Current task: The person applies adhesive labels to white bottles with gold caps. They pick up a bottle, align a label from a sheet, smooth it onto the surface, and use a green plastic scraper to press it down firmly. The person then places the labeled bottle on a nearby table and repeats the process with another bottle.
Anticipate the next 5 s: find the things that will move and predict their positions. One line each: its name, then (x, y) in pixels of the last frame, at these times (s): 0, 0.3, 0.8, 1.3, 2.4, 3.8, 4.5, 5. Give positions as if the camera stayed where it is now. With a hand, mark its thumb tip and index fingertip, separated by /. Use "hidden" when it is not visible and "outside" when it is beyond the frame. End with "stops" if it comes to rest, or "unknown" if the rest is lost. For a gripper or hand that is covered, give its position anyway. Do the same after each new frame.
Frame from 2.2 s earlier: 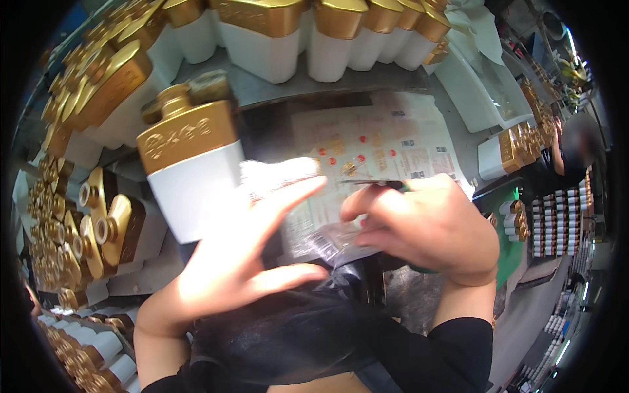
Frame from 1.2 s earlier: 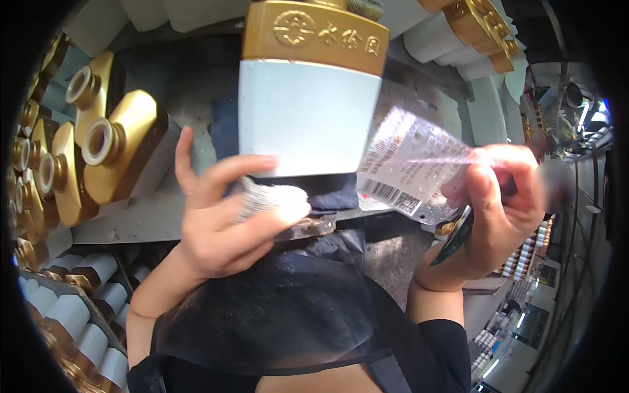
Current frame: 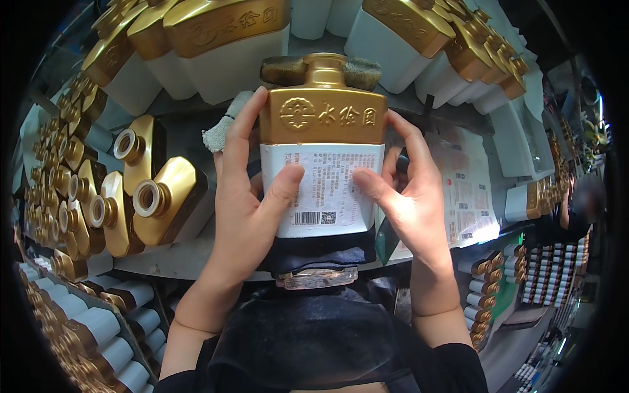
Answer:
green plastic scraper: (386, 241) (387, 241) (389, 249) (390, 248) (391, 250) (436, 172) (317, 250) (349, 236)
thin dark metal strip: (429, 108) (428, 115) (427, 117) (426, 118) (428, 121) (482, 142) (463, 214) (434, 278)
left hand: (307, 173)/(260, 96) (302, 187)/(259, 105) (309, 208)/(257, 115) (302, 209)/(257, 116) (300, 205)/(256, 117) (308, 222)/(263, 126) (282, 216)/(257, 137) (302, 223)/(260, 134)
right hand: (353, 177)/(383, 116) (352, 184)/(385, 116) (349, 197)/(380, 122) (350, 197)/(381, 121) (356, 191)/(380, 121) (457, 149)/(443, 130) (354, 243)/(341, 242) (368, 250)/(360, 246)

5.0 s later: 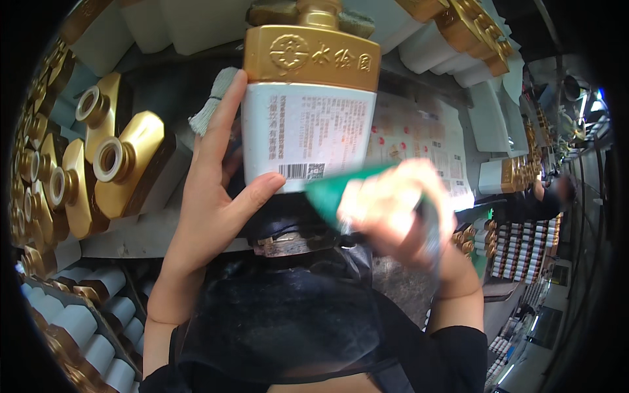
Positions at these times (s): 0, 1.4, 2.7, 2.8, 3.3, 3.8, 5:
white bottle with gold top: (310, 101) (303, 97) (303, 97) (303, 97) (233, 125) (221, 117) (281, 98)
green plastic scraper: (336, 193) (278, 73) (441, 171) (434, 159) (402, 190) (324, 153) (367, 217)
thin dark metal strip: (430, 236) (433, 66) hidden hidden (435, 144) (324, 75) (389, 166)
left hand: (284, 179)/(239, 81) (214, 170)/(209, 103) (329, 197)/(361, 149) (337, 179)/(361, 155) (251, 176)/(225, 112) (214, 193)/(207, 165) (247, 158)/(226, 104)
right hand: (355, 208)/(351, 203) (312, 114)/(288, 93) (449, 171)/(452, 158) (446, 162)/(448, 147) (415, 165)/(400, 159) (289, 111)/(289, 78) (343, 189)/(362, 136)

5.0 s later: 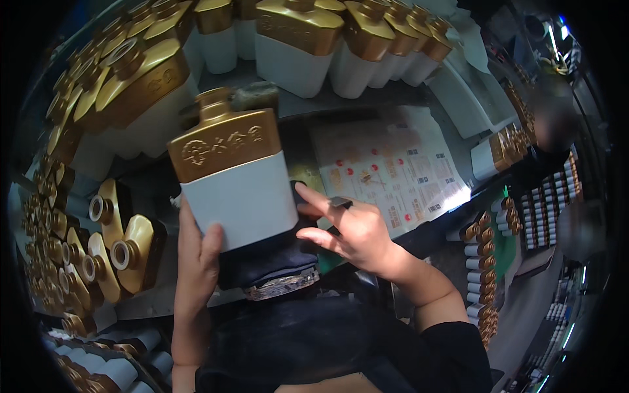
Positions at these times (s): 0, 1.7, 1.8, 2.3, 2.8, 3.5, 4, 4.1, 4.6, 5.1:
white bottle with gold top: (234, 175) (239, 175) (240, 175) (248, 182) stops
clear label with red logo: hidden (350, 168) (337, 175) (254, 208) stops
green plastic scraper: (329, 255) (406, 227) (401, 238) (316, 241) (325, 249) stops
thin dark metal strip: (339, 204) (437, 108) (430, 109) (337, 117) hidden hidden hidden hidden hidden hidden
left hand: (214, 233)/(196, 191) (246, 250)/(193, 176) (246, 251)/(189, 176) (245, 229)/(191, 171) (235, 217)/(183, 161) (238, 223)/(185, 162) (239, 223)/(184, 162) (238, 220)/(184, 161) (240, 230)/(185, 166) (243, 231)/(185, 165)
right hand: (305, 235)/(304, 188) (374, 164)/(372, 153) (367, 176)/(365, 161) (300, 189)/(297, 165) (284, 209)/(299, 135) unknown

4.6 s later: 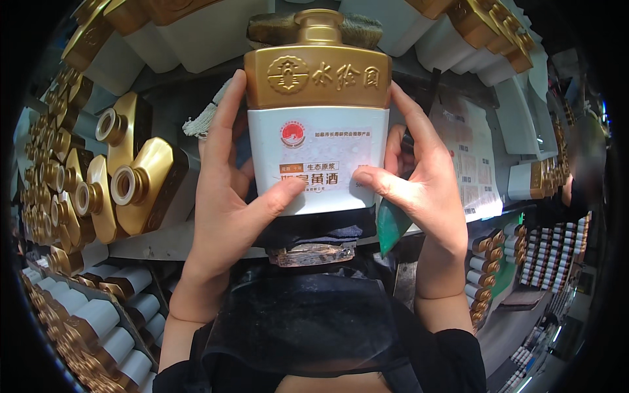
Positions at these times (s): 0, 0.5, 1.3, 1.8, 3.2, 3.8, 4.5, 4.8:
white bottle with gold top: (317, 120) (320, 119) (322, 129) (334, 126) (334, 123) (321, 125) (319, 122) (313, 120)
green plastic scraper: (391, 225) (391, 225) (363, 282) (329, 303) (329, 302) (393, 294) (398, 242) (437, 213)
thin dark metal strip: hidden hidden hidden (358, 207) (361, 205) (442, 175) (410, 117) (441, 118)
left hand: (299, 176)/(242, 80) (302, 178)/(243, 78) (276, 178)/(281, 110) (300, 152)/(335, 126) (314, 160)/(362, 134) (235, 145)/(235, 76) (295, 178)/(245, 82) (288, 177)/(243, 84)
right hand: (356, 172)/(386, 86) (356, 172)/(388, 88) (378, 231)/(375, 185) (333, 245)/(318, 227) (325, 249)/(318, 224) (389, 225)/(386, 203) (363, 170)/(390, 172) (417, 127)/(409, 143)

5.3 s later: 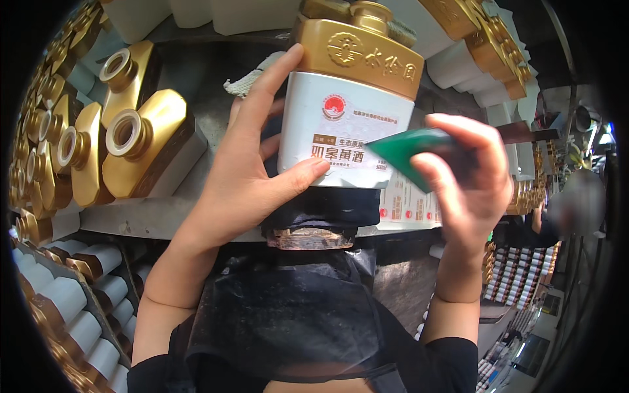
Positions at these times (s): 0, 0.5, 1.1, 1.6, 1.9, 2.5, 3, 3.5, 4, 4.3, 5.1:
white bottle with gold top: (351, 98) (344, 99) (351, 99) (352, 99) (350, 97) (347, 97) (313, 101) (273, 100) (270, 104) (285, 104) (350, 98)
green plastic scraper: (405, 154) (355, 149) (400, 179) (374, 196) (328, 204) (423, 130) (436, 178) (440, 199) (426, 147) (424, 145) (414, 118)
thin dark metal strip: (521, 133) (491, 160) (448, 205) (462, 240) (423, 241) (520, 148) (309, 260) (459, 158) hidden hidden (450, 12)
left hand: (323, 166)/(289, 59) (304, 149)/(292, 69) (321, 166)/(282, 65) (319, 164)/(284, 66) (292, 138)/(280, 68) (259, 113)/(271, 66) (204, 105)/(218, 66) (212, 88)/(218, 61) (209, 96)/(210, 63) (219, 91)/(224, 58) (347, 8)/(343, 1)
right hand: (409, 160)/(432, 120) (375, 161)/(368, 149) (424, 183)/(423, 179) (386, 211)/(385, 206) (367, 188)/(355, 181) (426, 146)/(428, 139) (301, 271)/(313, 258) (444, 165)/(440, 159) (415, 116)/(413, 108) (415, 117)/(416, 113) (389, 33)/(386, 42)

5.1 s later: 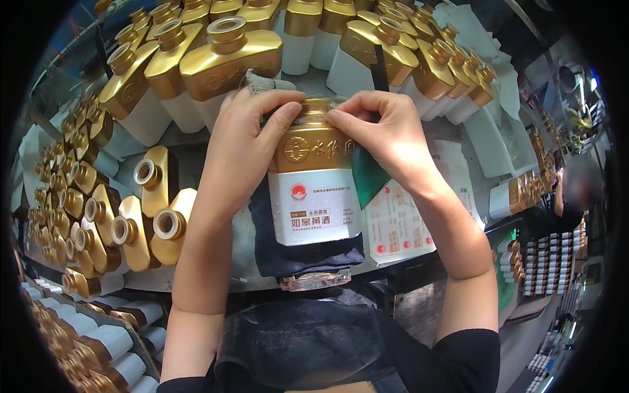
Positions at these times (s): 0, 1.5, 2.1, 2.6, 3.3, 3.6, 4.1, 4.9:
green plastic scraper: (368, 177) (377, 166) (382, 148) (395, 128) (399, 179) (383, 234) stops
thin dark metal strip: (379, 71) (363, 63) (341, 53) (330, 48) (402, 75) (379, 146) stops
left hand: (294, 109)/(294, 97) (299, 116)/(298, 98) (293, 118)/(296, 99) (298, 117)/(297, 99) (284, 124)/(288, 102) (275, 119)/(280, 109) (351, 146)/(339, 119) (341, 138)/(334, 115)
right hand: (332, 116)/(336, 119) (330, 116)/(337, 122) (328, 117)/(324, 101) (328, 118)/(325, 108) (364, 120)/(361, 85) (345, 194)/(360, 134) (342, 195)/(358, 133) (345, 193)/(358, 140)

